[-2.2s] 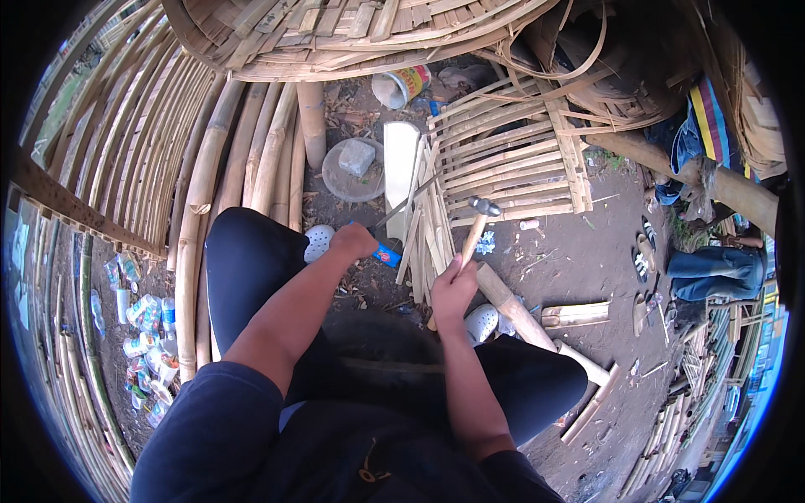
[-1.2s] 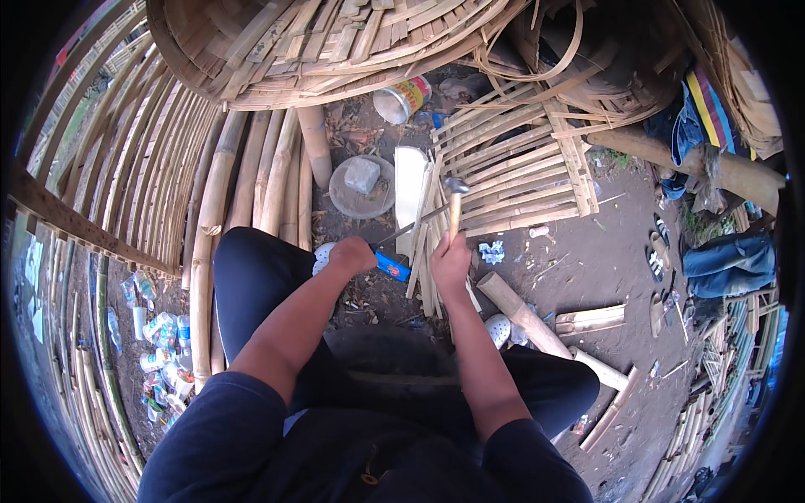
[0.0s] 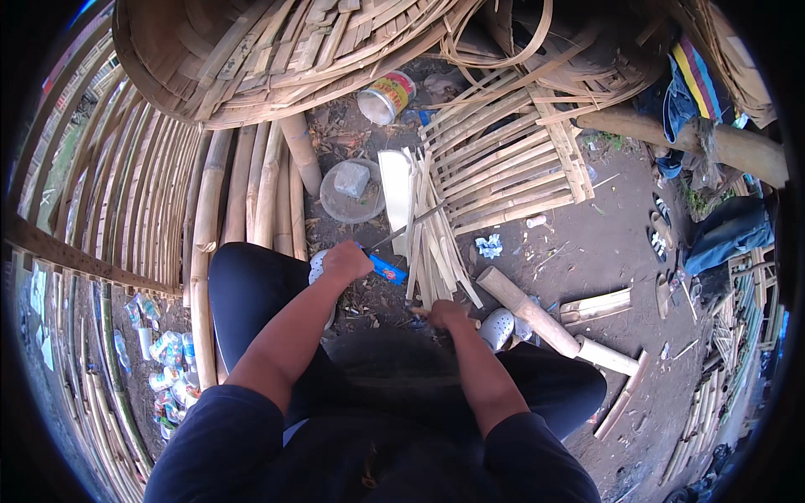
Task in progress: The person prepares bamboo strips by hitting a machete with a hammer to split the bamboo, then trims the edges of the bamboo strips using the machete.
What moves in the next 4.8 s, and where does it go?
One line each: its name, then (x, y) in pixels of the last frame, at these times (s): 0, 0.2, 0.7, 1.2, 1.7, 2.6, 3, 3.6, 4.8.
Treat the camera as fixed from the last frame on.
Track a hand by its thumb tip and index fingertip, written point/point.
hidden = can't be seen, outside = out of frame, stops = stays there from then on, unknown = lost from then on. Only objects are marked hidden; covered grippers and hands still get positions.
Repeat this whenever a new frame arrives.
hammer with wooden handle: (434, 313) (464, 254) (433, 245) (434, 242) (433, 238) (434, 241) (555, 153) (476, 201) (437, 254)
machete with dark handle: (398, 233) (400, 235) (400, 241) (395, 240) (394, 240) (395, 238) (400, 237) (404, 240) (398, 249)
left hand: (379, 259)/(360, 256) (374, 262)/(356, 260) (373, 262)/(355, 256) (368, 262)/(353, 254) (366, 262)/(356, 256) (369, 262)/(359, 258) (369, 263)/(359, 259) (375, 269)/(365, 266) (371, 275)/(362, 270)
right hand: (434, 303)/(444, 305) (462, 261)/(466, 273) (434, 250)/(439, 262) (430, 250)/(432, 264) (429, 250)/(430, 265) (432, 251)/(436, 264) (539, 176)/(525, 199) (470, 216)/(470, 233) (442, 255)/(446, 265)

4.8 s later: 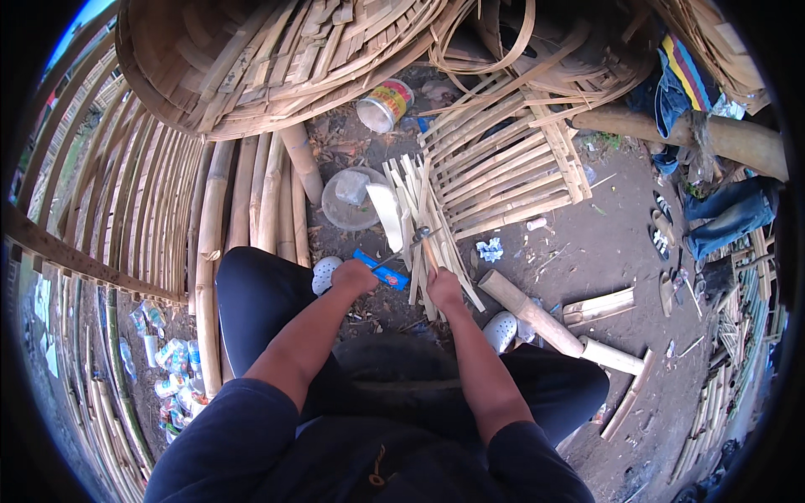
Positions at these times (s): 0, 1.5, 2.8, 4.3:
hammer with wooden handle: (430, 258) (433, 269) (469, 229) (423, 258)
left hand: (368, 282)/(359, 278) (368, 286)/(360, 281) (376, 287)/(366, 283) (378, 292)/(369, 291)
right hand: (435, 258)/(440, 268) (433, 277)/(439, 286) (462, 238)/(460, 247) (432, 258)/(435, 265)

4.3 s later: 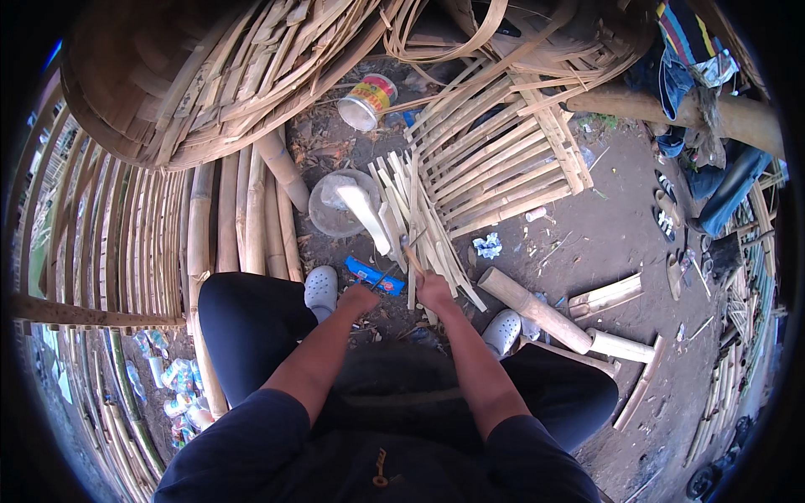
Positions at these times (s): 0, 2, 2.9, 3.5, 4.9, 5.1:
hammer with wooden handle: (415, 263) (429, 244) (443, 254) (422, 265) (401, 275) (405, 278)
machete with dark handle: (390, 268) (381, 284) (386, 281) (381, 290) (356, 293) (355, 293)
wide split bamboo section: (369, 220) (353, 244) (368, 216) (364, 225) (309, 270) (313, 257)
left hand: (373, 300)/(364, 298) (370, 304)/(358, 301) (375, 302)/(363, 301) (373, 308)/(361, 305) (357, 313)/(345, 313) (355, 315)/(344, 314)
right hand: (424, 262)/(428, 269) (431, 256)/(432, 263) (439, 264)/(441, 273) (425, 269)/(431, 276) (406, 284)/(412, 292) (408, 288)/(414, 293)

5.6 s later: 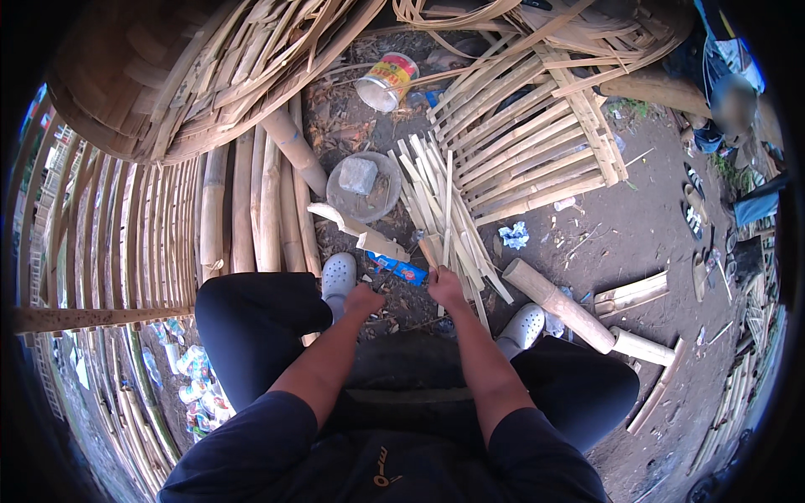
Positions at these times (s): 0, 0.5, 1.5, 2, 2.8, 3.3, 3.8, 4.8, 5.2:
hammer with wooden handle: (430, 259) (433, 258) (406, 254) (450, 252) (429, 256) (422, 262) (422, 284) (427, 293) (440, 309)
machete with dark handle: (379, 273) (381, 272) (383, 277) (390, 274) (375, 287) (376, 287) (388, 272) (386, 259) (419, 233)
wide split bamboo section: (358, 231) (358, 220) (383, 195) (425, 197) (355, 233) (354, 232) (359, 221) (305, 272) (305, 272)
narrow bamboo strip: hidden hidden hidden hidden hidden hidden (399, 290) (409, 345) (435, 326)
right hand: (431, 269)/(437, 276) (435, 271)/(439, 280) (416, 262)/(423, 258) (445, 260)/(444, 266) (432, 263)/(436, 275) (427, 268)/(434, 277) (424, 280)/(432, 288) (418, 311)/(428, 313) (423, 314)/(431, 317)

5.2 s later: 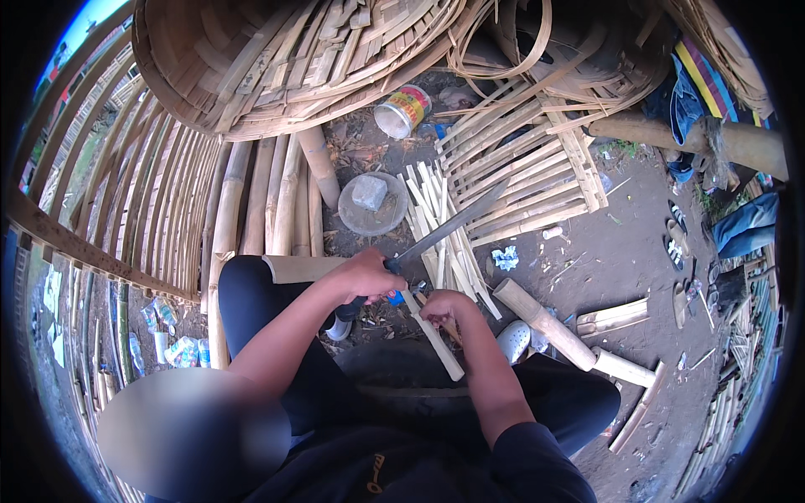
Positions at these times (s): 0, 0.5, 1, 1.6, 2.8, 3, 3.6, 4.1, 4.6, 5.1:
machete with dark handle: (434, 236) (421, 209) (356, 185) (356, 175) (336, 230) (336, 228) (354, 222) (376, 223) (446, 206) (432, 209)
wide split bamboo section: (314, 269) (307, 263) (309, 250) (340, 253) (342, 255) (340, 256) (343, 246) (362, 234) (419, 259) (497, 267)
narrow bamboo strip: (431, 333) (496, 251) (496, 256) (508, 268) (531, 289) (530, 285) (545, 265) (574, 266) (574, 268) (565, 254)
left hand: (404, 288)/(390, 288) (389, 273)/(370, 282) (341, 239)/(325, 251) (356, 231)/(345, 241) (337, 266)/(331, 268) (337, 263)/(330, 266) (375, 243)/(371, 245) (415, 252)/(410, 249) (411, 293)/(417, 263) (418, 295)/(417, 260)
right hand: (422, 319)/(429, 323) (487, 248)/(485, 249) (508, 254)/(501, 252) (515, 269)/(509, 263) (542, 292)/(532, 286) (540, 285)/(531, 280) (560, 267)/(553, 264) (582, 267)/(577, 264) (580, 268)/(575, 264) (561, 245)/(558, 246)

